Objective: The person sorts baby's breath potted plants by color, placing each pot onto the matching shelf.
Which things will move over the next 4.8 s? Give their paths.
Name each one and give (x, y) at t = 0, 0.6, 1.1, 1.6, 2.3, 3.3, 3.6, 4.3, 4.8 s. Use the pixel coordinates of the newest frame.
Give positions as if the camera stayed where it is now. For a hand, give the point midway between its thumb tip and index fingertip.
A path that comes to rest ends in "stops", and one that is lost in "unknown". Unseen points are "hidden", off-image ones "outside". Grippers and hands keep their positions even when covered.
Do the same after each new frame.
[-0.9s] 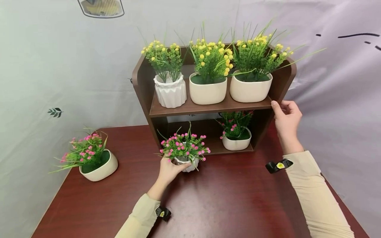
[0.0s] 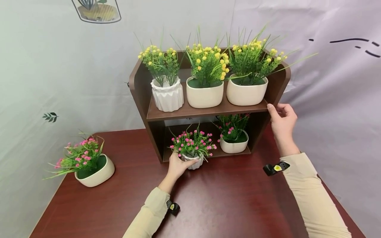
pink flowers in white ribbed pot: (193, 151) (195, 146) (198, 143) (201, 140) stops
left hand: (188, 153) (188, 147) (191, 144) (195, 141) (198, 138) (195, 140) (187, 147) (162, 148) (138, 146)

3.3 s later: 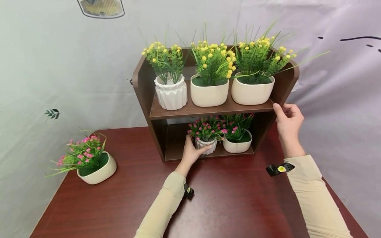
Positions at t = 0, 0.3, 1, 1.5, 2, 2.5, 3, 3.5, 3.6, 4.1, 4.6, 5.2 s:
left hand: (198, 139) (190, 146) (165, 147) (140, 145) (97, 147) (59, 156) (55, 167) (64, 171) (68, 170) (78, 172) (85, 172) (88, 171)

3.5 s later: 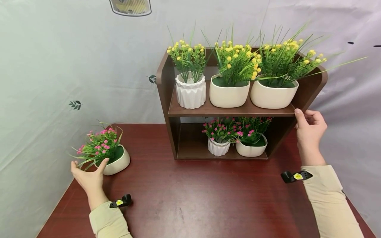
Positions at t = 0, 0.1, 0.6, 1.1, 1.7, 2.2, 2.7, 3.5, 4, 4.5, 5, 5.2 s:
pink flowers in cream oval pot: (108, 153) (108, 153) (108, 153) (113, 152) (115, 151) (118, 152) (117, 148) (124, 139) (132, 137) (150, 139) (176, 144) (185, 147)
left hand: (83, 160) (86, 160) (96, 162) (102, 164) (105, 163) (108, 163) (109, 159) (115, 151) (122, 149) (141, 150) (164, 154) (173, 155)

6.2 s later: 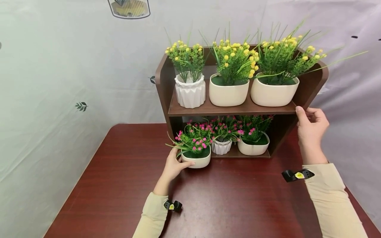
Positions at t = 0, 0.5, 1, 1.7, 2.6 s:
pink flowers in cream oval pot: (195, 147) (195, 147) (195, 147) (194, 143) (195, 138)

